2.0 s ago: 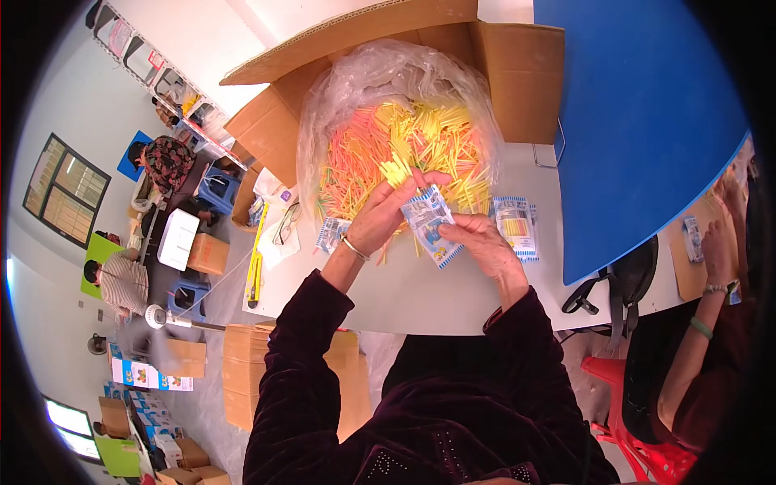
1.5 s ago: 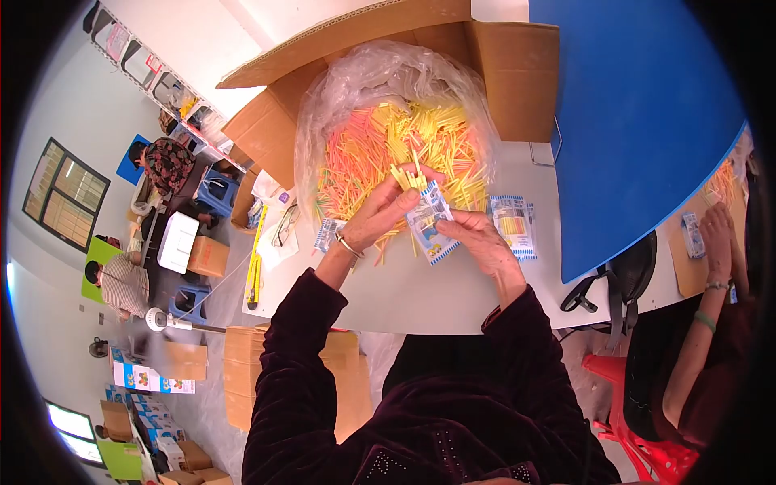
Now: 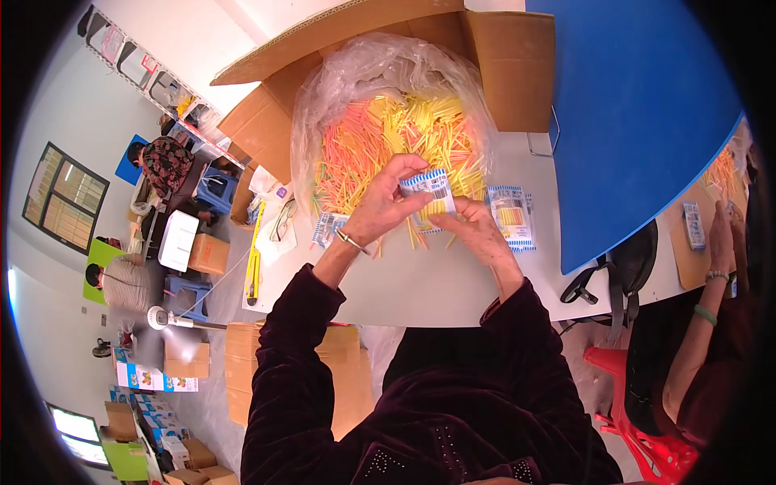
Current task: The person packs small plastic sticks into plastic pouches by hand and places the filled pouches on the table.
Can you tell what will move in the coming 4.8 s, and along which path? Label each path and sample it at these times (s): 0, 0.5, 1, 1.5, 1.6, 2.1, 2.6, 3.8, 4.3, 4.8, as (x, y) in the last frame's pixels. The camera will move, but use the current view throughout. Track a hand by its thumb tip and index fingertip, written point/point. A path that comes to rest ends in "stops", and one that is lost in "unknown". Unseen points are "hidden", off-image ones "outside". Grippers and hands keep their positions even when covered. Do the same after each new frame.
blue and white plastic pouch: (429, 199) (433, 158) (522, 217) stops
blue and white plastic pouch: (330, 230) (330, 230) (330, 230) (330, 230) (330, 230) (334, 231) (322, 233) (401, 220) stops
left hand: (429, 198)/(426, 168) (435, 157)/(428, 135) (438, 178)/(433, 156) (378, 201)/(376, 190) (356, 206)/(348, 194) (328, 226)/(317, 219) (333, 224)/(328, 207) (366, 145)/(377, 129) (389, 144)/(398, 130) (388, 140)/(396, 129)
right hand: (435, 219)/(429, 213) (420, 235)/(423, 214) (426, 220)/(424, 206) (411, 201)/(399, 188) (401, 203)/(400, 181) (388, 219)/(400, 194) (351, 230)/(354, 217) (417, 222)/(422, 224) stops

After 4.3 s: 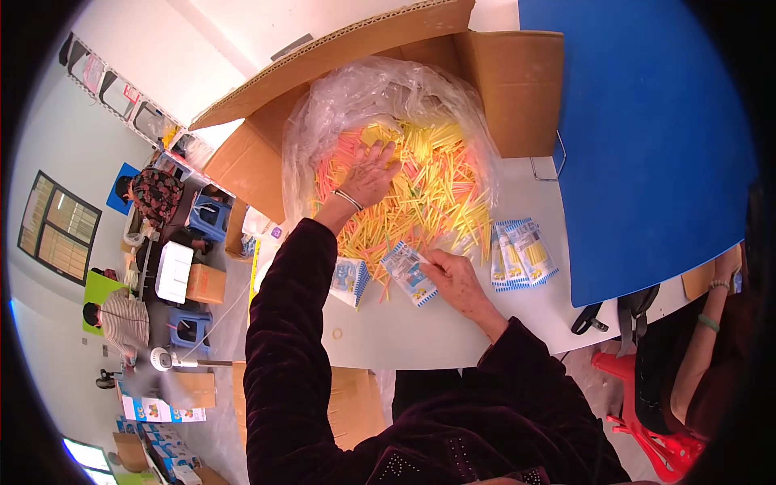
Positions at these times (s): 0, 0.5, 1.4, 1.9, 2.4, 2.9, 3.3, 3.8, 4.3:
blue and white plastic pouch: (411, 273) (413, 270) (429, 258) (427, 263) (423, 269) (422, 271) (423, 268) (423, 265) (424, 262)
bunch of yellow plastic sticks: hidden hidden (366, 189) (377, 207) (373, 218) (372, 225) (370, 231) (376, 231) (418, 248)
left hand: (386, 178)/(396, 162) (386, 176)/(394, 163) (369, 176)/(383, 180) (383, 197)/(405, 207) (375, 205)/(397, 212) (376, 216)/(396, 225) (376, 222)/(394, 229) (387, 226)/(408, 232) (401, 218)/(413, 210)
right hand: (424, 267)/(430, 268) (425, 264)/(432, 267) (439, 247)/(434, 252) (436, 252)/(430, 255) (431, 260)/(425, 261) (430, 263)/(423, 265) unknown

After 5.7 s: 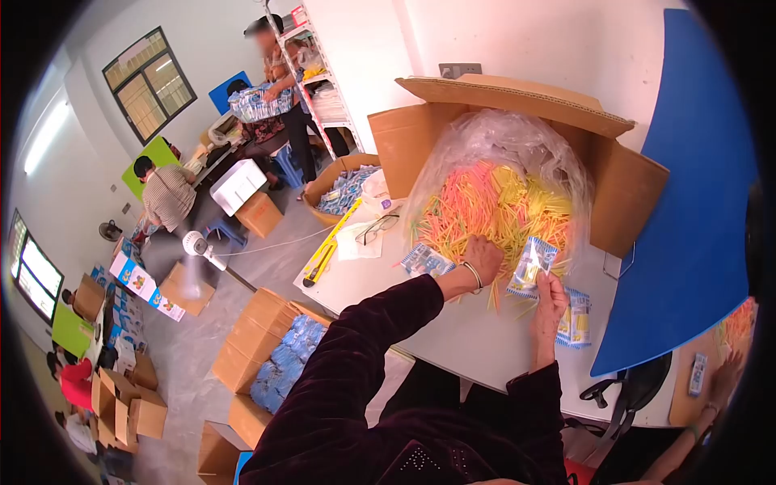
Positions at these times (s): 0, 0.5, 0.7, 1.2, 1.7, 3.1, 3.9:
blue and white plastic pouch: (532, 268) (530, 269) (527, 269) (515, 274) (526, 262) (515, 274) (520, 275)
few yellow plastic sticks: hidden hidden hidden (517, 206) (533, 221) (524, 237) hidden
left hand: (491, 260)/(489, 259) (490, 265)/(490, 263) (483, 254)/(485, 250) (515, 222)/(519, 187) (533, 234)/(538, 215) (523, 215)/(523, 215) (526, 241)/(530, 243)
right hand: (544, 275)/(535, 274) (542, 276)/(534, 273) (537, 278)/(532, 274) (525, 278)/(518, 277) (533, 269)/(525, 266) (527, 280)/(519, 279) (527, 280)/(519, 277)

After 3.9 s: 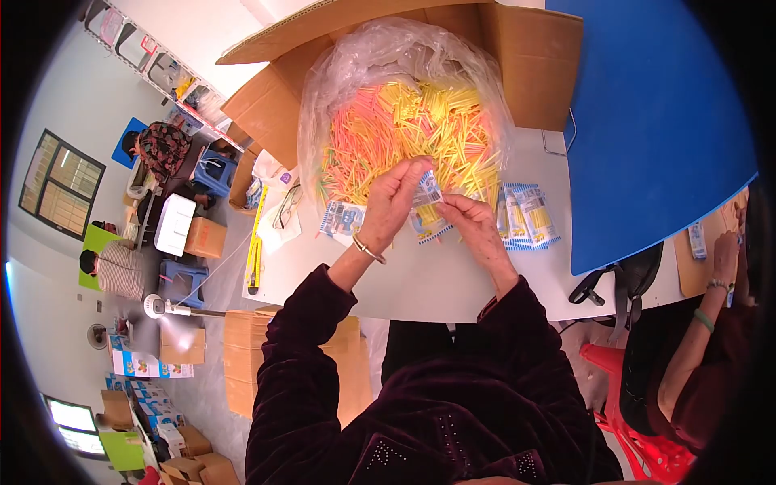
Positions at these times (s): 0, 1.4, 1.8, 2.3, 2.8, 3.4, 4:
blue and white plastic pouch: (428, 206) (433, 206) (519, 208) (521, 221) stops
blue and white plastic pouch: (343, 221) (343, 221) (343, 221) (350, 223) (394, 223) (414, 222) (457, 200)
left hand: (416, 165)/(426, 164) (428, 211)/(424, 171) (396, 212)/(391, 191) (348, 221)/(337, 209) (386, 216)/(382, 206) (403, 209)/(401, 203) (431, 184)/(430, 180)
right hand: (441, 206)/(432, 206) (442, 214)/(436, 205) (529, 215)/(540, 198) (425, 231)/(433, 211) (415, 220)/(420, 205) (422, 222)/(425, 216) (473, 202)/(475, 205)

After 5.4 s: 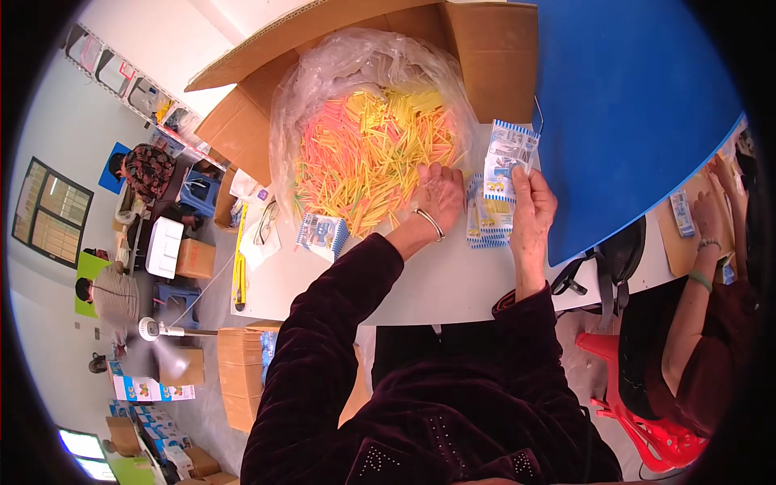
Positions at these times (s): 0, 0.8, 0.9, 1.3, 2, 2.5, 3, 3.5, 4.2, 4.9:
blue and white plastic pouch: (509, 160) (501, 164) (498, 163) (474, 156) (427, 182) (431, 178) (438, 170) (438, 180) (430, 187) (433, 177)
left hand: (452, 190)/(449, 184) (415, 171)/(406, 168) (409, 166)/(399, 166) (397, 161)/(383, 147) (387, 210)/(388, 199) (391, 296)/(385, 279) (384, 287)/(375, 279) stops
right hand: (518, 170)/(512, 185) (510, 174)/(499, 180) (507, 174)/(496, 179) (486, 163)/(480, 168) (449, 179)/(452, 175) (454, 176)/(460, 176) (459, 166)/(463, 173) (459, 170)/(454, 174) (453, 175)/(449, 173) (461, 171)/(458, 169)

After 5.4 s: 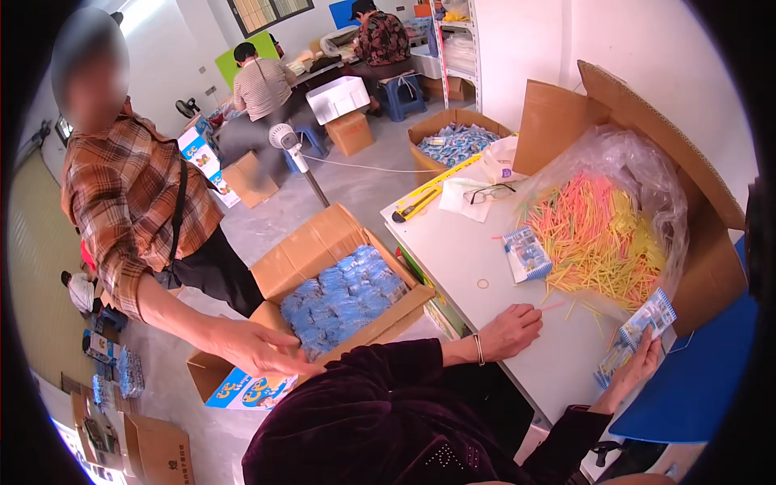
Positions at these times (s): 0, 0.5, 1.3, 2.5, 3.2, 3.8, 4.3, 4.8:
blue and white plastic pouch: (649, 319) (649, 319) (648, 319) (653, 318) (663, 321) (662, 319) (654, 319) (659, 330)
left hand: (531, 338)/(539, 325) (532, 338)/(539, 326) (532, 338)/(539, 327) (543, 337)/(552, 322) (586, 316)/(594, 298) (581, 288)/(590, 281) (579, 281)/(586, 274) (573, 319)/(573, 309)
right hand: (651, 331)/(647, 326) (652, 330)/(646, 329) (652, 330)/(646, 328) (653, 330)/(647, 328) (663, 333)/(656, 331) (662, 330)/(655, 329) (657, 331)/(653, 324) (661, 345)/(666, 341)

